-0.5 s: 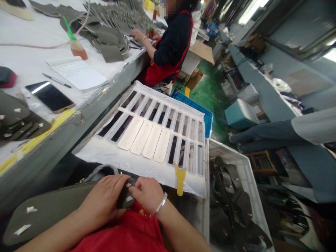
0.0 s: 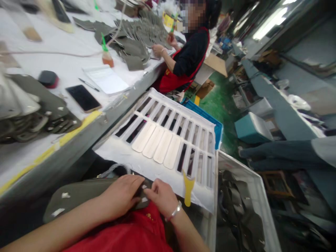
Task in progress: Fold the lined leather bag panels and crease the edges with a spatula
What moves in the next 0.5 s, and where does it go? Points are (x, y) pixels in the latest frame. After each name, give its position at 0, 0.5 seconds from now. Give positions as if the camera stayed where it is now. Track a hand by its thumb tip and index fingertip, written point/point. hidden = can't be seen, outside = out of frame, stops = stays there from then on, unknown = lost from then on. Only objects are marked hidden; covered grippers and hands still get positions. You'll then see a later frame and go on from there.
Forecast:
left hand: (141, 198)/(147, 183) (47, 197)/(42, 204)
right hand: (148, 190)/(155, 193) (89, 216)/(99, 178)

